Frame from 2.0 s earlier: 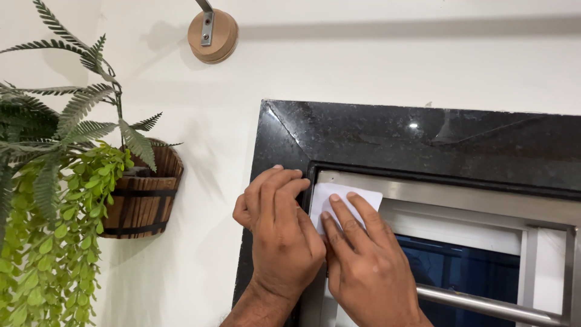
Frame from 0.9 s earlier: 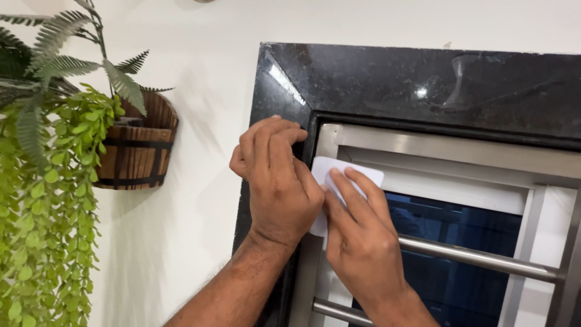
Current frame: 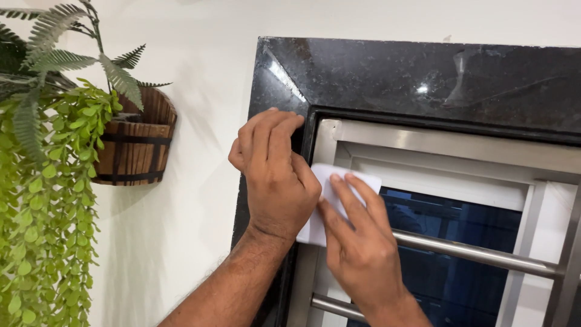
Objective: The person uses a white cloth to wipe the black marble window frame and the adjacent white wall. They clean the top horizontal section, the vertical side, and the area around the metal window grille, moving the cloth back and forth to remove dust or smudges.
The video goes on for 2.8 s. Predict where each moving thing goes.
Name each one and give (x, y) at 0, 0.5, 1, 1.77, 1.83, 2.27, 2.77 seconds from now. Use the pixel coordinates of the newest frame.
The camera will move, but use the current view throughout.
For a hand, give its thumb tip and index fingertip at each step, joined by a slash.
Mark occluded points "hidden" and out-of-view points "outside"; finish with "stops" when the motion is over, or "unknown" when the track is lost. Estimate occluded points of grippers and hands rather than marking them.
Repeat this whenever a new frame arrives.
white folded cloth: (338, 207) (340, 187) (343, 188) (343, 188) (342, 192) (339, 213) (339, 216)
left hand: (286, 158)/(300, 122) (287, 152)/(295, 111) (292, 158)/(299, 123) (293, 155)/(298, 137) (291, 161)/(297, 136) (292, 168)/(298, 139) (283, 175)/(288, 172)
right hand: (329, 215)/(319, 196) (325, 192)/(320, 176) (326, 194)/(313, 182) (325, 189)/(320, 183) (323, 192)/(317, 185) (322, 218)/(316, 204) (323, 223)/(319, 210)

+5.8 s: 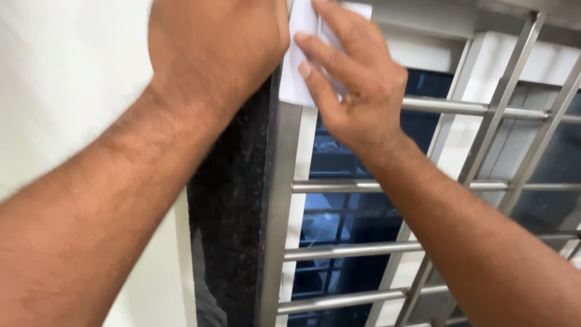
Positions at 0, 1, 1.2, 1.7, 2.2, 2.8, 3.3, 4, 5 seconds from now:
white folded cloth: (325, 53) (330, 60) (334, 79) (342, 79) (343, 84) (341, 68) (341, 40) (328, 70) (343, 14)
right hand: (309, 64)/(301, 41) (305, 78)/(294, 51) (315, 90)/(303, 65) (316, 95)/(314, 62) (317, 103)/(318, 62) (310, 82)/(308, 43) (307, 57)/(311, 14) (361, 106)/(329, 83) (307, 27)/outside

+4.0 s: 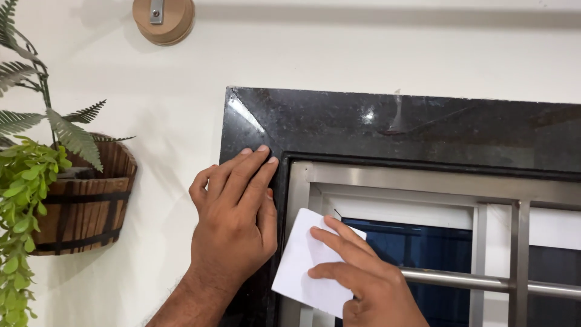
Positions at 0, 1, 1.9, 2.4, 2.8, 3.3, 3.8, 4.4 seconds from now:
white folded cloth: (318, 263) (316, 232) (319, 240) (328, 226) (327, 208) (316, 215) (312, 238) (320, 233)
left hand: (263, 193)/(271, 163) (285, 217)/(285, 185) (287, 216)/(282, 185) (308, 237)/(297, 212) (303, 230)/(296, 202) (290, 226)/(293, 202) (279, 229)/(292, 203) (288, 228)/(291, 206)
right hand: (352, 293)/(317, 276) (289, 245)/(294, 207) (310, 253)/(314, 202) (315, 235)/(317, 213) (313, 207)/(317, 177) (307, 209)/(305, 187) (306, 231)/(302, 210) (300, 257)/(307, 218)

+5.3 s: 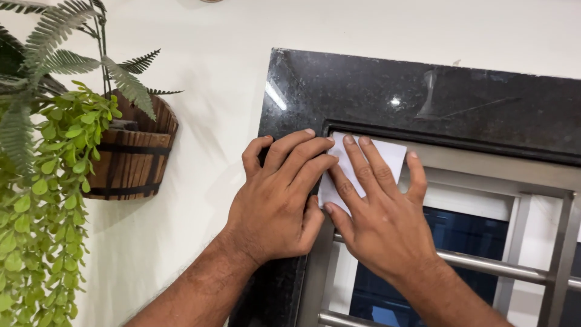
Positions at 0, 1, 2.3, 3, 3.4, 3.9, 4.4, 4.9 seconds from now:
white folded cloth: (361, 175) (354, 209) (349, 235) (351, 257) (352, 261) (342, 254) (336, 240) (337, 250)
left hand: (308, 203)/(331, 159) (310, 203)/(330, 159) (317, 204)/(339, 162) (318, 205)/(342, 168) (316, 202)/(339, 177) (307, 200)/(326, 183) (302, 205)/(314, 188) (305, 208)/(311, 196)
right hand: (328, 207)/(332, 163) (323, 244)/(325, 204) (334, 249)/(334, 216) (336, 264)/(331, 218) (337, 266)/(334, 223) (329, 262)/(323, 224) (323, 253)/(317, 213) (325, 257)/(319, 227)

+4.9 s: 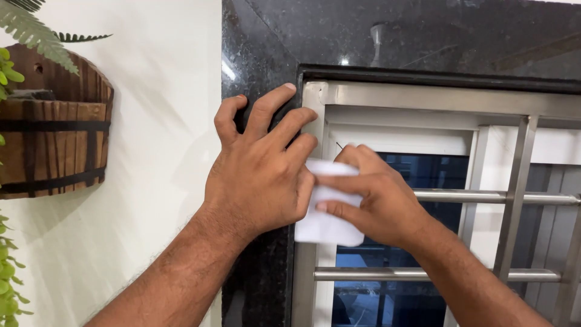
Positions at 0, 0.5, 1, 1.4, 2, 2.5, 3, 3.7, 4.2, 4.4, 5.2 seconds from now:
white folded cloth: (330, 203) (333, 215) (330, 204) (333, 216) (330, 189) (332, 153) (337, 135) (344, 117) stops
left hand: (297, 165)/(302, 152) (294, 167)/(301, 154) (294, 165)/(300, 155) (292, 162)/(298, 150) (297, 161)/(299, 145) (302, 152)/(307, 133) (300, 147)/(301, 118) (300, 148)/(302, 120) (298, 150)/(302, 117) (299, 151)/(307, 115) (297, 149)/(300, 116)
right hand: (319, 212)/(309, 184) (319, 216)/(310, 192) (317, 213)/(310, 184) (318, 220)/(309, 189) (318, 184)/(323, 139) (319, 140)/(345, 120) (317, 145)/(319, 110) (325, 133)/(324, 117) (327, 134)/(322, 120) (328, 131)/(323, 117) (334, 157)/(319, 108)

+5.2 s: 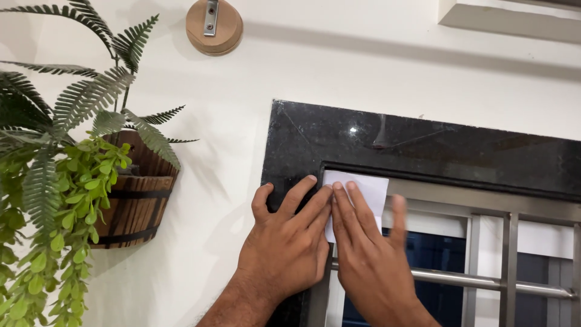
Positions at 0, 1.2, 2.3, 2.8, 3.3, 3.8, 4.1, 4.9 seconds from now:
white folded cloth: (354, 209) (350, 232) (342, 263) (341, 280) (342, 300) outside outside outside
left hand: (319, 234)/(323, 207) (318, 234)/(324, 200) (307, 231)/(315, 200) stops
right hand: (349, 241)/(338, 201) (343, 252)/(323, 214) (349, 295)/(319, 248) (348, 310)/(320, 262) outside/(322, 279) outside/(316, 310) outside/(313, 325) outside

